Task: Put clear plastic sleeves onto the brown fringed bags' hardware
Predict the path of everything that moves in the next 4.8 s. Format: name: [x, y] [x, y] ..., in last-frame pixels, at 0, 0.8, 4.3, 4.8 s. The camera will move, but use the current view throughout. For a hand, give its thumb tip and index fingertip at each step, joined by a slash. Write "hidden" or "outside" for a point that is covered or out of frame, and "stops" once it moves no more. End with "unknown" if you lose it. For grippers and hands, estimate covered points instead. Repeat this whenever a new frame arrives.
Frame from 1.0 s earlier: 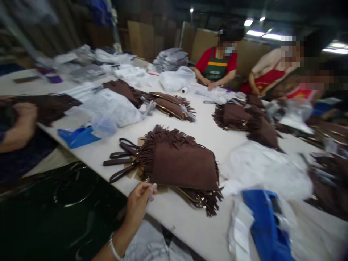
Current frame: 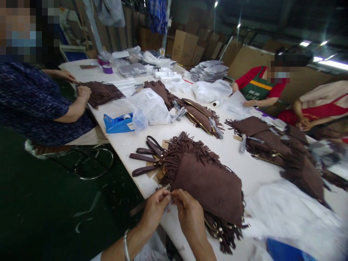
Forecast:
short clear plastic sleeve: [169, 203] [168, 203] [176, 212] [174, 212]

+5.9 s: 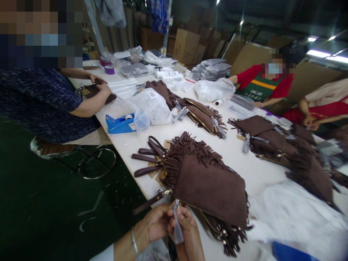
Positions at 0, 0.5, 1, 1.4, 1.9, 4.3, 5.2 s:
short clear plastic sleeve: [178, 225] [177, 225] [176, 224] [174, 219] [176, 221] [181, 199] [181, 199]
long clear plastic sleeve: hidden hidden hidden hidden hidden [278, 243] outside
left hand: [175, 210]/[174, 211] [178, 205]/[177, 208] [179, 203]/[179, 207] [180, 204]/[179, 205] [173, 205]/[176, 208] [223, 250]/[216, 244] outside
right hand: [178, 210]/[176, 212] [177, 211]/[175, 212] [177, 211]/[175, 212] [178, 208]/[177, 211] [180, 213]/[176, 213] [279, 249]/[275, 258] outside

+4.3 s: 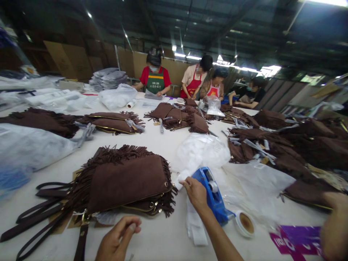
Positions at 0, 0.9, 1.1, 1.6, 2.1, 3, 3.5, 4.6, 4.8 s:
brown fringed bag with wrist strap: [128, 181] [128, 181] [128, 181] [128, 181] [128, 181] [119, 187] [120, 186] [126, 182] [127, 181]
long clear plastic sleeve: [184, 178] [145, 242] [116, 259] outside outside outside outside outside outside
left hand: [135, 226]/[137, 225] outside outside outside outside outside outside outside outside
right hand: [184, 180]/[186, 187] [164, 207]/[168, 218] [137, 225]/[140, 229] outside outside outside outside unknown

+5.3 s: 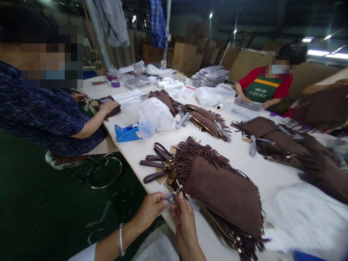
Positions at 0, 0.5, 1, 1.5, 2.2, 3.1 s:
long clear plastic sleeve: [168, 202] [170, 197] [172, 194] [177, 191] [166, 210] [161, 211]
left hand: [170, 202]/[171, 202] [169, 196]/[172, 190] [172, 189]/[175, 184] [175, 186]/[178, 186] [183, 187]/[186, 182] [182, 182]/[184, 186]
right hand: [180, 195]/[177, 194] [178, 195]/[177, 193] [182, 195]/[181, 194] [174, 199]/[172, 195] [177, 199]/[172, 200] [180, 196]/[176, 200]

